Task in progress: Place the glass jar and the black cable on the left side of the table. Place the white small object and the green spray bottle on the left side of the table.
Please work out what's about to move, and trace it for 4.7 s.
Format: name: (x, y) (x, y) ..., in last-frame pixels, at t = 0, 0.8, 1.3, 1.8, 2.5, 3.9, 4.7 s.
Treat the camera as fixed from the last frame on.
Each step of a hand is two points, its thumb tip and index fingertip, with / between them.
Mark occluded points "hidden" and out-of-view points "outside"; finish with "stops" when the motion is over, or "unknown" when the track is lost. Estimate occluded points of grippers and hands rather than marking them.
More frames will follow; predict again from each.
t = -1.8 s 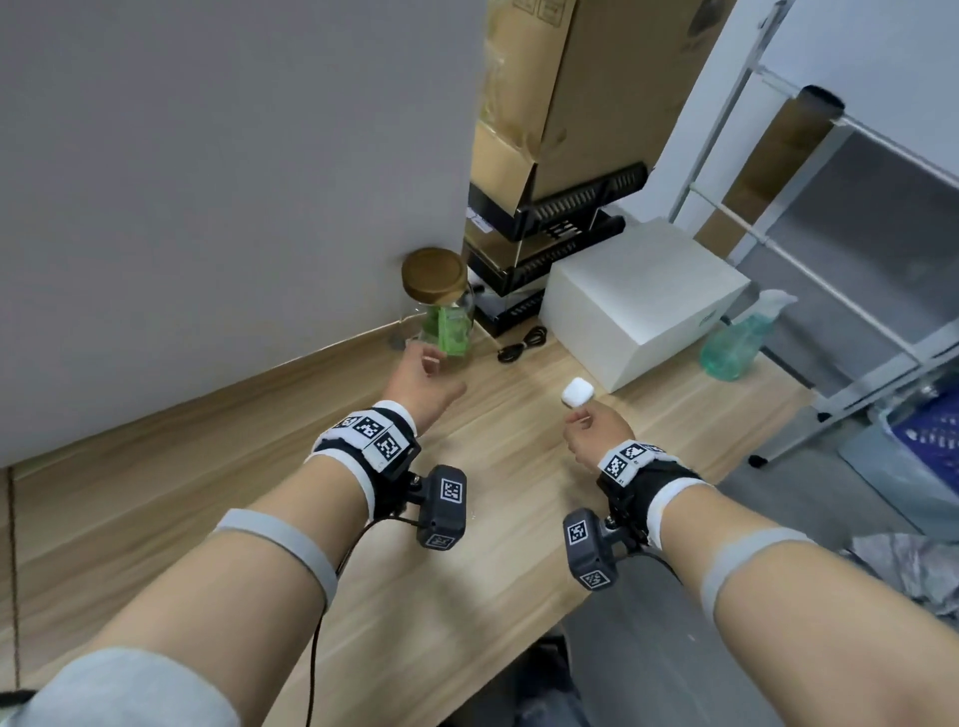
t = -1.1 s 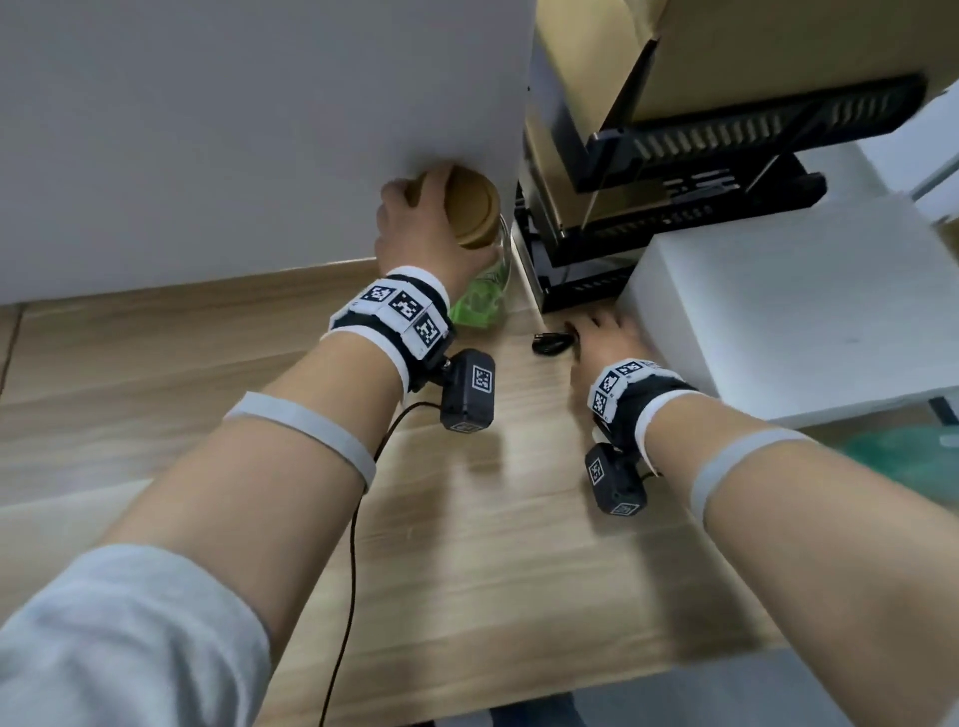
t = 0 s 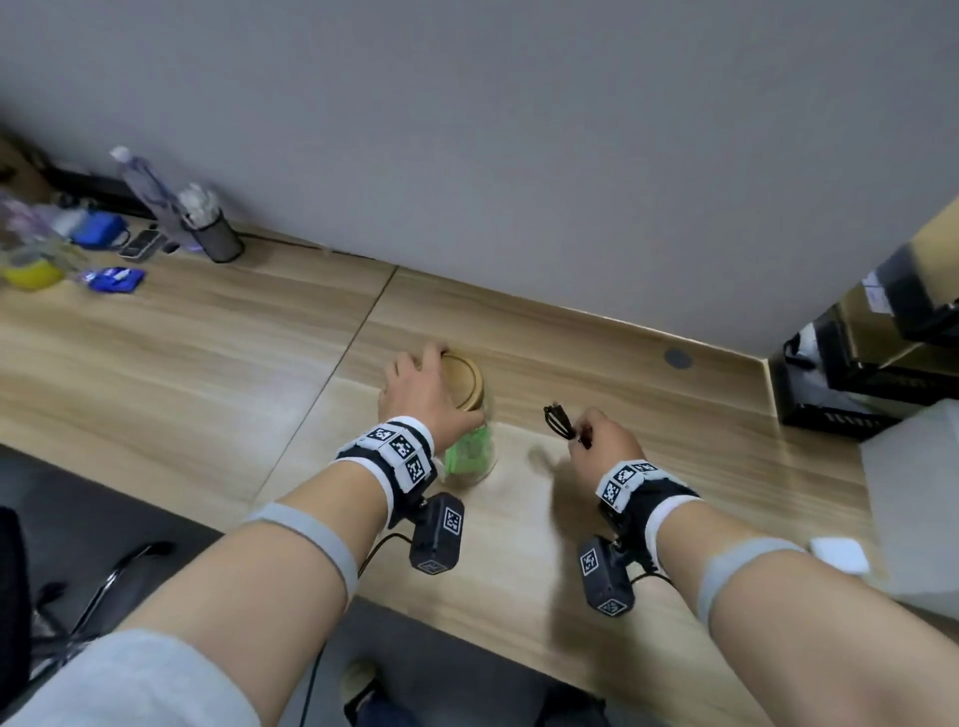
glass jar with gold lid: (466, 420) outside outside outside outside hidden hidden
coiled black cable: (563, 424) (155, 369) (62, 320) (36, 294) outside hidden hidden
left hand: (484, 414)/(443, 350) (45, 364)/outside outside outside outside (159, 310)/(183, 325) (597, 508)/(601, 511)
right hand: (577, 441)/(575, 436) (186, 384)/(189, 380) (99, 336)/(98, 334) (72, 309)/(76, 308) outside/(6, 298) (204, 395)/(211, 394) (627, 679)/(625, 665)

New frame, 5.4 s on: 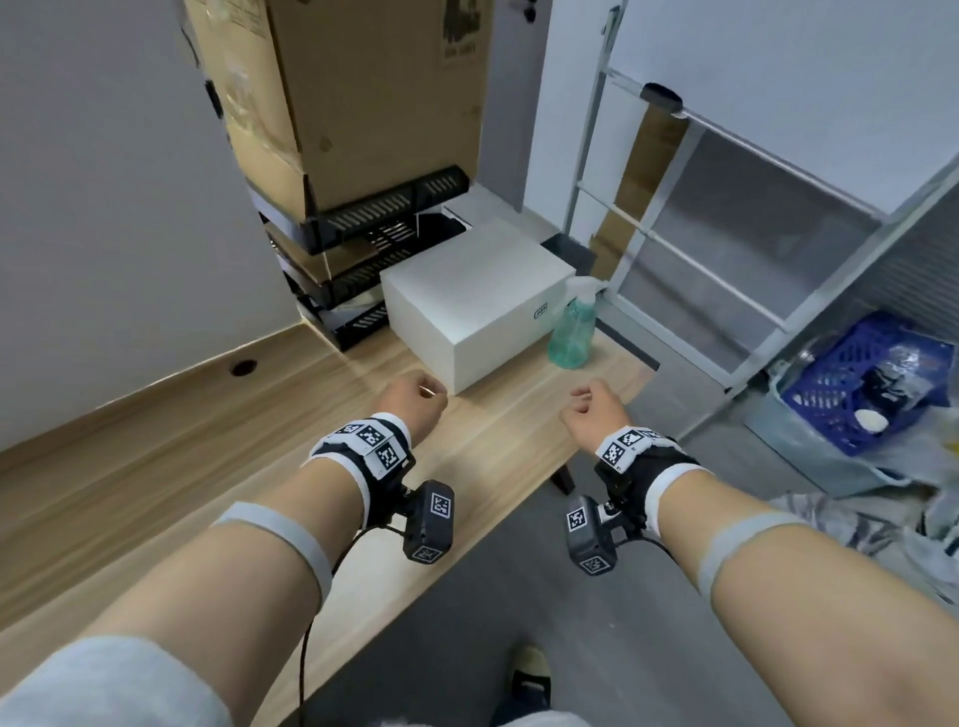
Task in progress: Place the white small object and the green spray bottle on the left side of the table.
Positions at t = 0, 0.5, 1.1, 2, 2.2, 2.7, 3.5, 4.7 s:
small white earbud case: (415, 397) (425, 389) (415, 401) outside outside hidden hidden outside
green spray bottle: (574, 328) (574, 326) (546, 343) outside outside outside outside outside
left hand: (444, 396)/(445, 396) (431, 401)/(411, 374) (429, 406)/(416, 394) outside outside unknown
right hand: (565, 415)/(570, 399) (558, 341)/(594, 317) (526, 352)/(549, 332) outside outside outside outside outside

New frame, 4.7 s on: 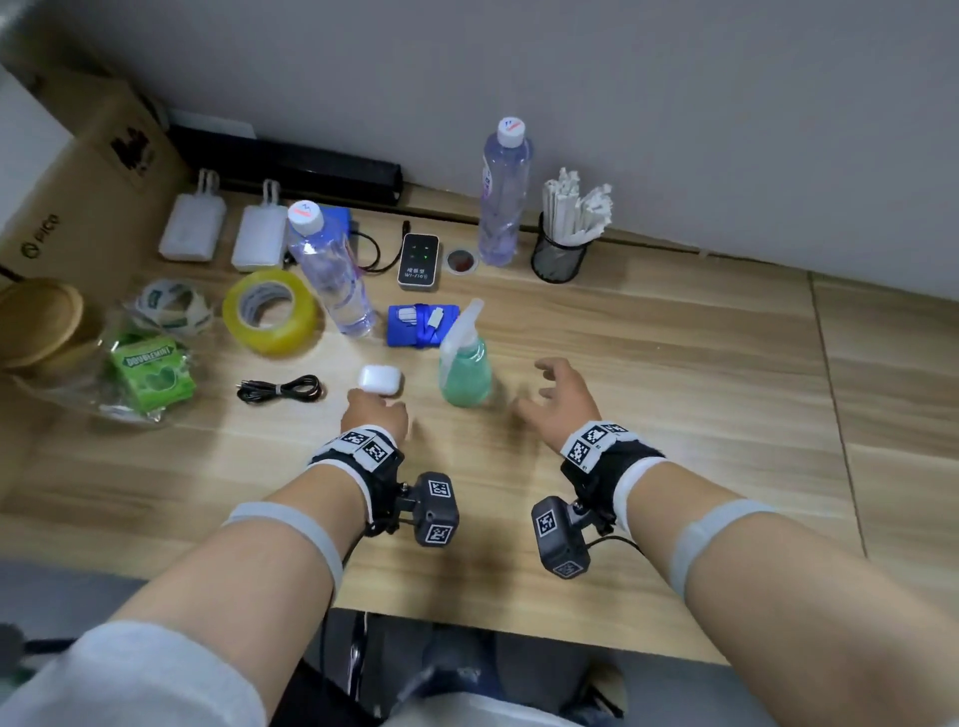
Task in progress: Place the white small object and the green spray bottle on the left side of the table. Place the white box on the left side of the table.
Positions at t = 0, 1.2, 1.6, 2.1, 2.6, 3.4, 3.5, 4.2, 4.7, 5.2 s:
left hand: (398, 404)/(379, 406) outside outside outside outside outside outside outside outside (958, 499)/(856, 483)
right hand: (510, 400)/(535, 364) outside outside outside outside outside outside outside outside outside

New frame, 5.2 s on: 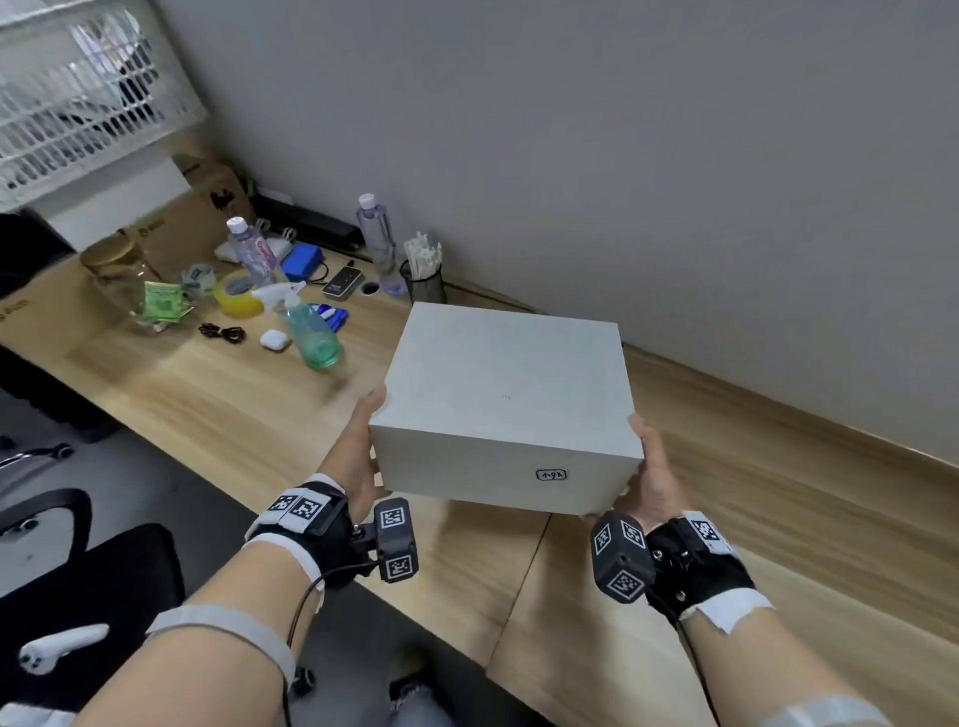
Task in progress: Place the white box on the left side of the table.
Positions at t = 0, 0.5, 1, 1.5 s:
white box: (509, 405) (469, 340) (481, 304) (479, 306)
left hand: (388, 387)/(415, 412) (391, 314)/(414, 336) (411, 277)/(433, 302) (406, 299)/(413, 313)
right hand: (627, 414)/(609, 452) (543, 362)/(527, 383) (551, 328)/(524, 336) (542, 336)/(538, 340)

